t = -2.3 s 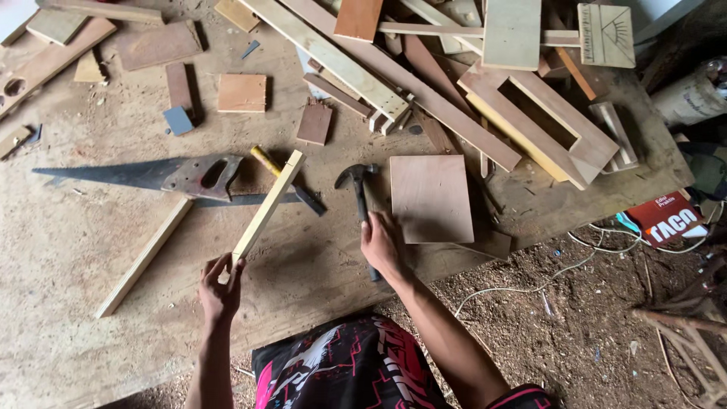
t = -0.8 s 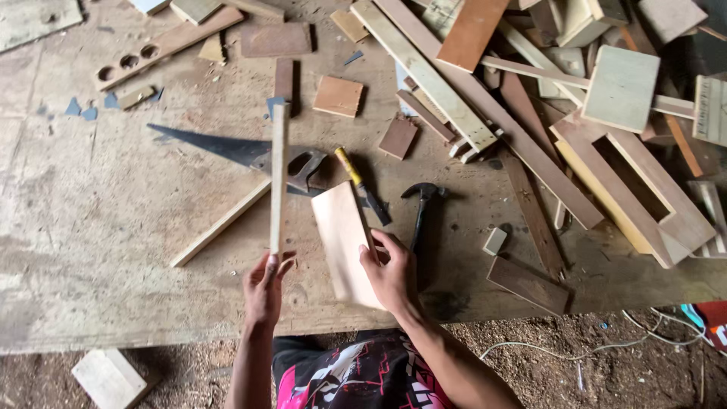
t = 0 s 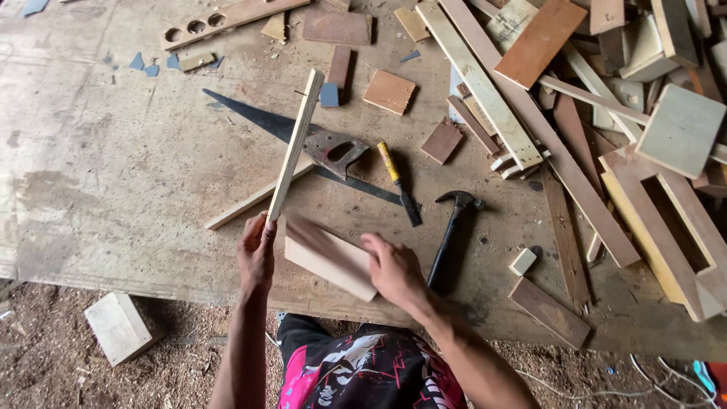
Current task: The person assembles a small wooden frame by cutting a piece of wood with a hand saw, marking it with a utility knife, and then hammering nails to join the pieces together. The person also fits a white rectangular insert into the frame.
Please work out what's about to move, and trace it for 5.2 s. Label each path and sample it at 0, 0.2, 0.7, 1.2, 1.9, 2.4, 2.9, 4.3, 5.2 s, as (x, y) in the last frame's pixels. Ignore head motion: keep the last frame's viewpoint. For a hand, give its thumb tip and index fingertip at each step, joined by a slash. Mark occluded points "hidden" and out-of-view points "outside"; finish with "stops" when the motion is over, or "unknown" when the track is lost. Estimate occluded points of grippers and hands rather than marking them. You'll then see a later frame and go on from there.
pale wooden strip with nails: (294, 148) (293, 144) (332, 185) (302, 129) (306, 158) (290, 153) (311, 166) (342, 201) (327, 192)
rectangular plywood panel with white face: (331, 257) (328, 245) (334, 237) (338, 206) (306, 250) (323, 245) (332, 219) stops
left hand: (273, 224)/(274, 215) (269, 221)/(269, 210) (277, 236)/(281, 224) (272, 214)/(275, 201) (276, 218)/(277, 209) (252, 213)/(254, 206) (254, 208)/(252, 195) (273, 217)/(276, 197) (263, 209)/(266, 192)
right hand: (369, 256)/(362, 238) (371, 237)/(356, 214) (364, 235)/(369, 209) (353, 250)/(362, 246) (313, 221)/(309, 183) (353, 217)/(350, 211) (378, 206)/(373, 199) (378, 215)/(375, 214) (380, 209)/(378, 210)

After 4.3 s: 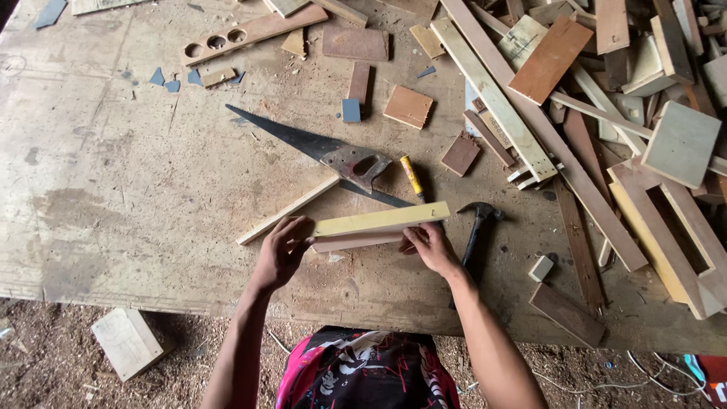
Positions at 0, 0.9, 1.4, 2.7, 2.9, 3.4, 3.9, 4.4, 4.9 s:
pale wooden strip with nails: (378, 220) (364, 212) (363, 211) (363, 224) (361, 222) stops
left hand: (312, 238)/(312, 218) (301, 231)/(302, 213) (301, 231)/(301, 212) (311, 247)/(291, 215) (310, 247)/(292, 215) (307, 245)/(292, 215) (307, 245)/(297, 223) (306, 245)/(295, 221) (306, 245)/(298, 226)
right hand: (406, 231)/(401, 230) (407, 224)/(403, 226) (406, 224)/(404, 227) (416, 224)/(409, 207) (415, 222)/(408, 204) stops

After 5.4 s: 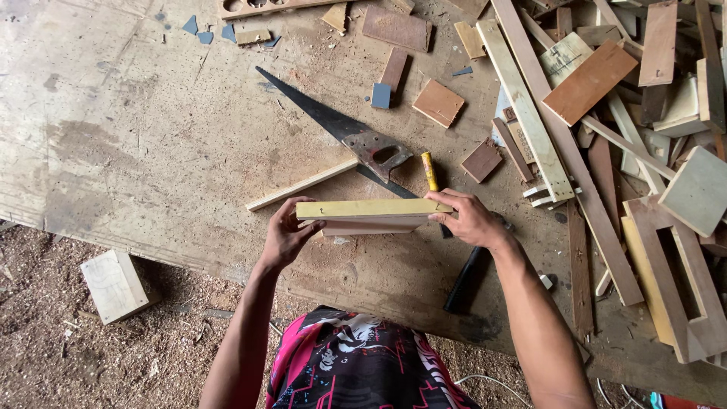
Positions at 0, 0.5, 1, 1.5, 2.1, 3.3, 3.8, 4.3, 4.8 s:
black claw hammer: (470, 262) (470, 262) (470, 262) (470, 262) (470, 262) (470, 262) (470, 262) (479, 258) (512, 243)
left hand: (321, 224)/(314, 203) (321, 223)/(315, 203) (321, 226)/(316, 206) (320, 224)/(316, 204) (319, 231)/(312, 201) (397, 222)/(404, 196) (399, 222)/(406, 199) (401, 226)/(411, 200) (399, 225)/(402, 206)
right hand: (430, 217)/(424, 198) (431, 217)/(424, 198) (432, 219)/(426, 199) (431, 220)/(425, 201) (432, 221)/(424, 199) (433, 226)/(423, 205) (449, 234)/(446, 225) (464, 264)/(477, 266) (494, 261)/(494, 263)

